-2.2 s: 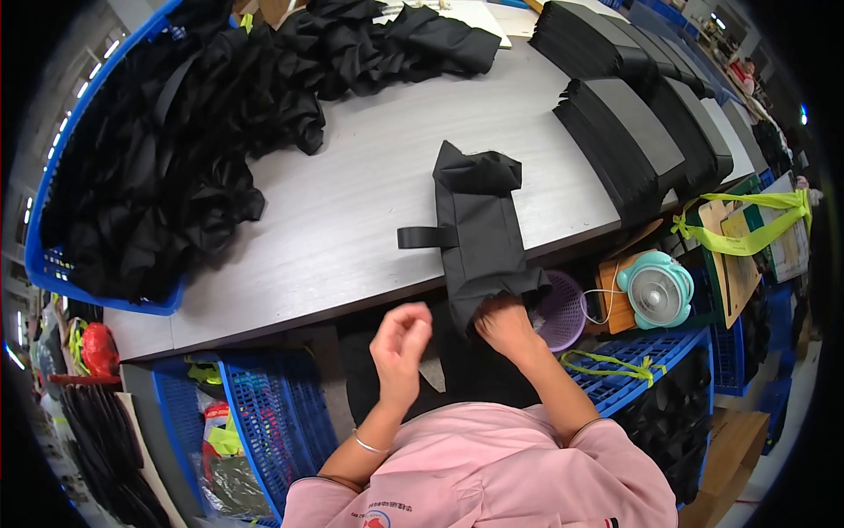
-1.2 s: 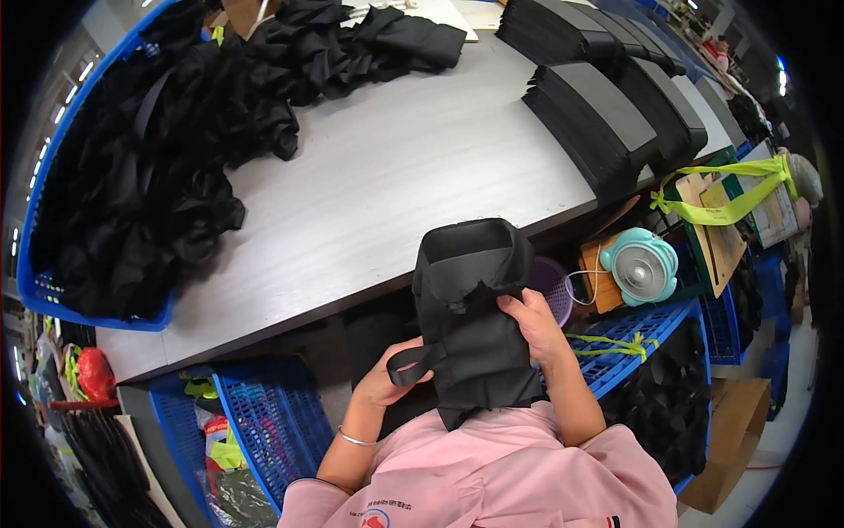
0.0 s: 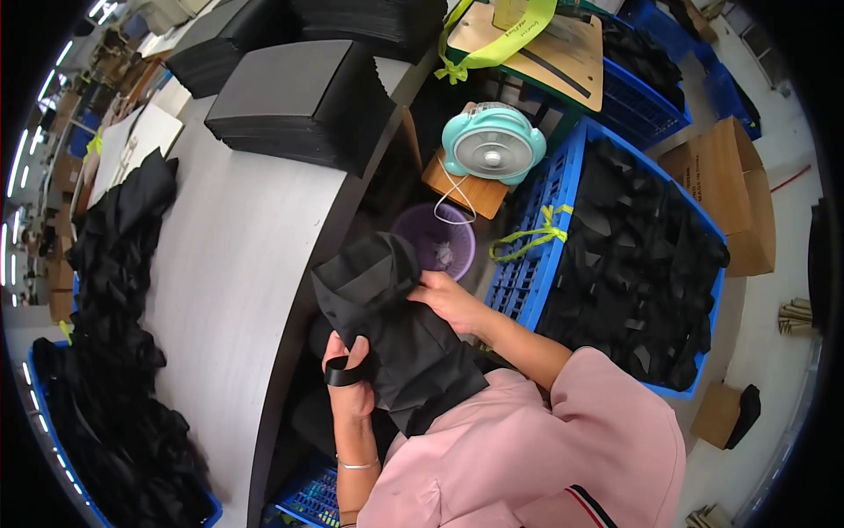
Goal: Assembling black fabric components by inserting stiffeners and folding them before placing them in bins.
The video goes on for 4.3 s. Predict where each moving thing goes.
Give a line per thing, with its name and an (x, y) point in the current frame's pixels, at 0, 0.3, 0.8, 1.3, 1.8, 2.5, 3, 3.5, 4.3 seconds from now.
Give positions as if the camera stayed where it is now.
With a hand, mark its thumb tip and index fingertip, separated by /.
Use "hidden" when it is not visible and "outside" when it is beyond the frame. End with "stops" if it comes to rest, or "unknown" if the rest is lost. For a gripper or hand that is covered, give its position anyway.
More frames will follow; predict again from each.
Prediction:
black fabric sleeve with strap loop: (396, 337) (364, 321) (319, 346) (319, 336) (317, 332) (408, 344) (649, 195) hidden hidden
left hand: (366, 338)/(360, 318) (310, 408)/(345, 362) (346, 410)/(353, 408) (343, 395)/(344, 397) (339, 400)/(338, 392) (370, 400)/(368, 386) (354, 412)/(351, 400) (306, 438)/(303, 428) (240, 421)/(226, 422)
right hand: (404, 295)/(391, 288) (384, 287)/(371, 275) (365, 269)/(354, 245) (305, 259)/(308, 249) (305, 250)/(311, 242) (454, 319)/(474, 304) (646, 234)/(645, 227) (438, 297)/(428, 277) (347, 359)/(330, 351)

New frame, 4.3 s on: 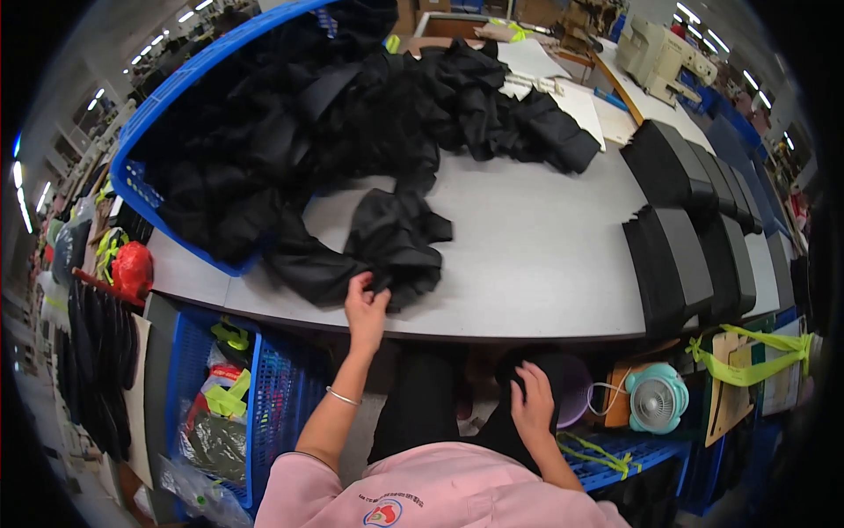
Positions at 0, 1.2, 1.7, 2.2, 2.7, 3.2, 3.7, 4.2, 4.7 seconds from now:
second black fabric sleeve with strap loop: (402, 268) (551, 283) (570, 321) (547, 324) (557, 331) (558, 386) (569, 385) (576, 353) (540, 331)
crumpled black fabric sleeve: (390, 222) (460, 232) stops
twisted black fabric sleeve: (306, 264) (343, 255) stops
left hand: (387, 292)/(373, 274) (506, 314)/(496, 282) (567, 358)/(575, 349) (545, 404)/(558, 395) (549, 418)/(556, 411) (549, 349)/(543, 303) (544, 372)/(543, 354) (554, 433)/(572, 403) (514, 304)/(516, 316)
right hand: (515, 386)/(520, 371) (566, 319)/(563, 311) (541, 367)/(544, 358) (523, 354)/(527, 337) (525, 348)/(532, 328) (545, 381)/(538, 354) (558, 364)/(549, 341) (558, 332)/(562, 310) (520, 324)/(517, 306)

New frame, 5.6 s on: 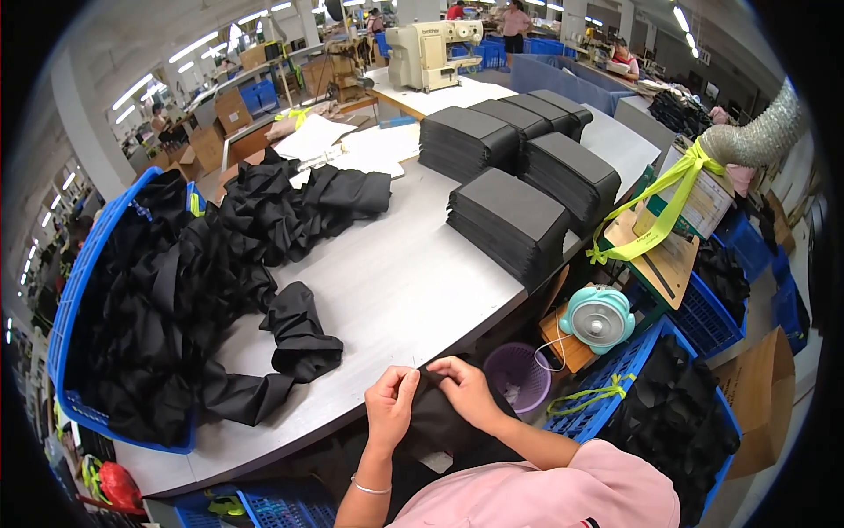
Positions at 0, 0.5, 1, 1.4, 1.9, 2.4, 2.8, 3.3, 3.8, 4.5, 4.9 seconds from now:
second black fabric sleeve with strap loop: (433, 416) (461, 449) (421, 388) (424, 404) (404, 403) (420, 422) (383, 403) (393, 386) (391, 327) (402, 326) (410, 319)
left hand: (413, 375)/(415, 381) (421, 409)/(440, 418) (421, 408)/(437, 404) (431, 395)/(417, 370) (427, 431)/(415, 392) (438, 457)/(430, 420) (416, 409)/(409, 381) (356, 403)/(361, 387) (382, 395)/(388, 383) (397, 394)/(395, 367) (387, 378)/(379, 372)
right hand: (435, 381)/(433, 367) (385, 417)/(389, 426) (405, 419)/(399, 428) (411, 440)/(404, 451) (441, 381)/(450, 362) (449, 343)/(442, 354) (437, 377)/(436, 344) (460, 397)/(470, 390) (440, 286)/(447, 267) (418, 359)/(417, 359) (405, 383)/(417, 371)

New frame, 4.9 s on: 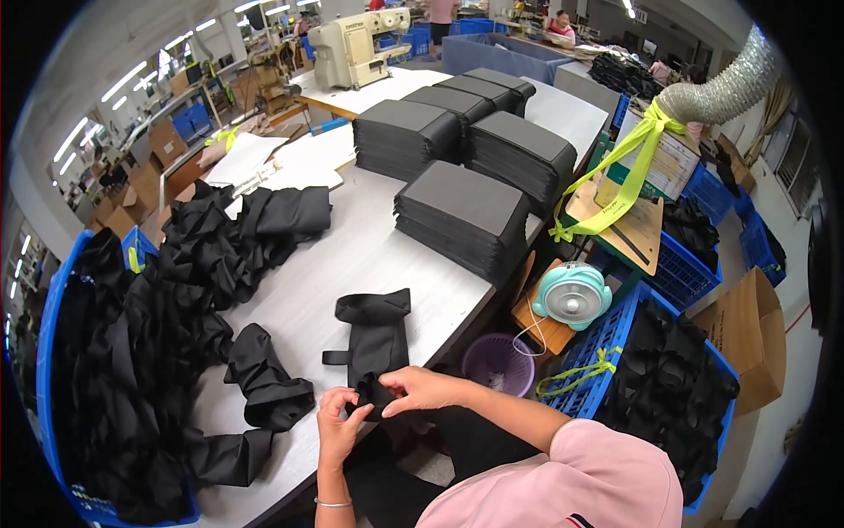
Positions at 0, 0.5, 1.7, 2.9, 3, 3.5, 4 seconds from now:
second black fabric sleeve with strap loop: (376, 346) (342, 351) (333, 341) (328, 352) (328, 352) (328, 352) (326, 342)
dark gray stiffener sheet: (464, 195) (464, 195) (458, 192) (384, 432) (382, 434) (426, 410) (420, 408)
left hand: (367, 409)/(357, 405) (355, 399)/(356, 401) (349, 368)/(326, 355) (396, 437)/(410, 410) (395, 436)/(409, 416) (394, 415)/(382, 405) (354, 385)/(348, 384)
right hand: (386, 413)/(396, 396) (400, 361)/(389, 355) (479, 220)/(484, 205) (458, 442)/(462, 437) (453, 444)/(457, 439) (468, 421)/(458, 407) (456, 418)/(444, 406)

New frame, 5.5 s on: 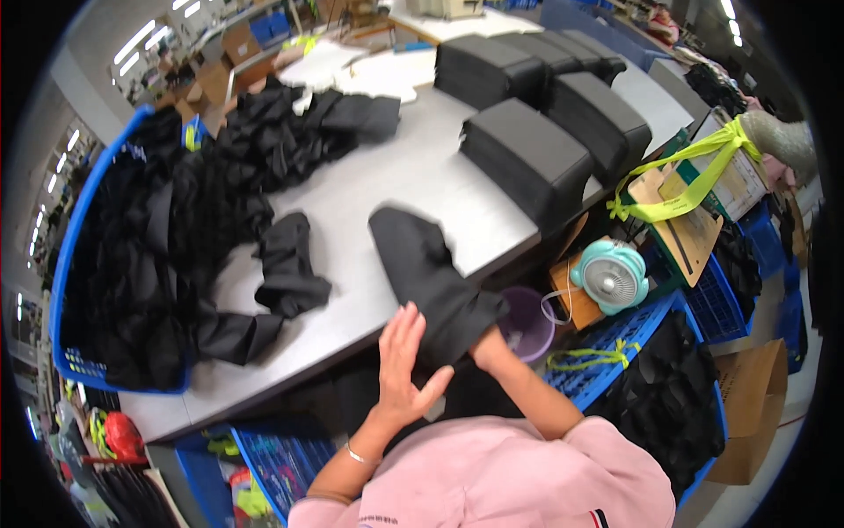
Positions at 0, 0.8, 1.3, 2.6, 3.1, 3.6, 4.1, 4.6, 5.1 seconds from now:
second black fabric sleeve with strap loop: (429, 284) (402, 293) (394, 305) (395, 306) (414, 272) (391, 266) (404, 246) (391, 262) (392, 255)
left hand: (445, 367)/(419, 317) (419, 347)/(417, 304) (430, 357)/(423, 314) (417, 361)/(398, 316) (383, 352)/(376, 326) (390, 347)/(393, 346) (397, 323)/(403, 314) (415, 338)/(420, 342) (385, 325)/(377, 320)
right hand: (449, 314)/(442, 296) (451, 310)/(434, 303) (444, 338)/(425, 314) (429, 310)/(414, 308) (401, 317)/(405, 299) (393, 327)/(397, 317) (380, 310)/(377, 286) (374, 308)/(382, 311) (389, 306)/(394, 294)

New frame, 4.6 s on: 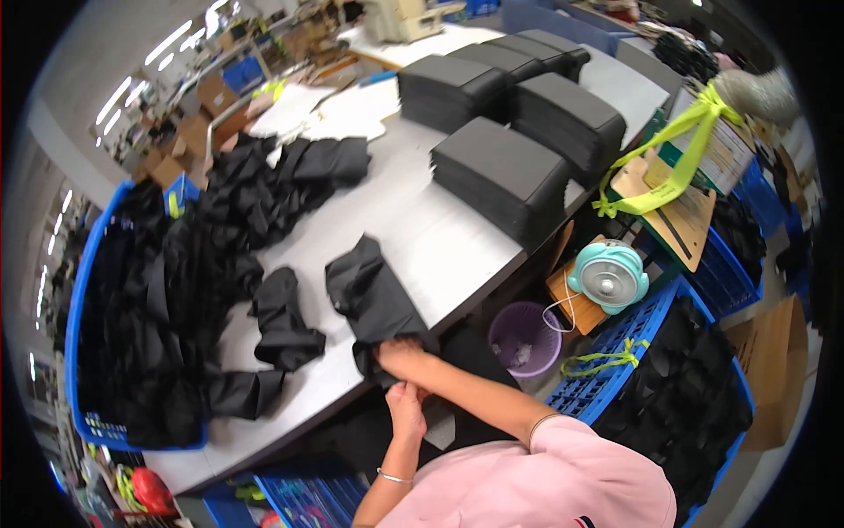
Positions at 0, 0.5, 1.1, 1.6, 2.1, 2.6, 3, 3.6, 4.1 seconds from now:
second black fabric sleeve with strap loop: (378, 306) (386, 297) (394, 302) (407, 353) (422, 384) (420, 379) (415, 368) stops
left hand: (416, 374)/(421, 377) (383, 366)/(374, 363) (418, 357)/(420, 340) (387, 372)/(390, 358) (400, 404)/(400, 388) (390, 404)/(394, 389) (411, 438)/(414, 436) (403, 429)/(401, 436) (396, 428)/(404, 438)
right hand: (373, 349)/(382, 350) (386, 345)/(390, 332) (415, 371)/(403, 348) (412, 411)/(425, 413) (446, 374)/(438, 373) (439, 356)/(440, 359) (447, 348)/(449, 338) (428, 301)/(430, 299) (423, 287)/(429, 288)

